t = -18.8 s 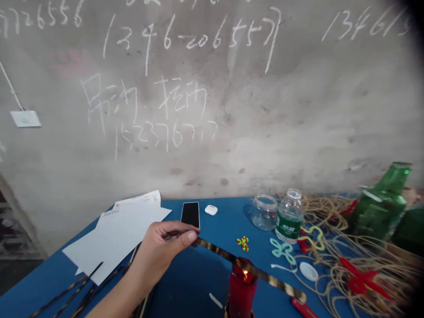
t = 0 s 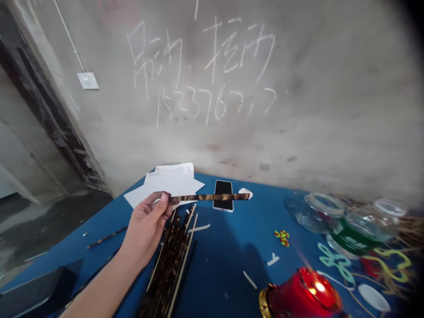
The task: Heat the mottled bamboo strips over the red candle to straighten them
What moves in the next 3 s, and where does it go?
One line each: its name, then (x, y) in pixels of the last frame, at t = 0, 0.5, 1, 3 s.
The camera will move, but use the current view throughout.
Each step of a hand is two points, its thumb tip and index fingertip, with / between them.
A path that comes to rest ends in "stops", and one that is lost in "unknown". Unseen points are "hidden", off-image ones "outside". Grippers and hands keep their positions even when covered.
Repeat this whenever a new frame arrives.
mottled bamboo strip: (202, 198) (212, 213) (204, 204) (197, 202)
left hand: (171, 195)/(170, 200) (180, 202)/(180, 214) (175, 198)/(176, 209) (172, 196)/(174, 202)

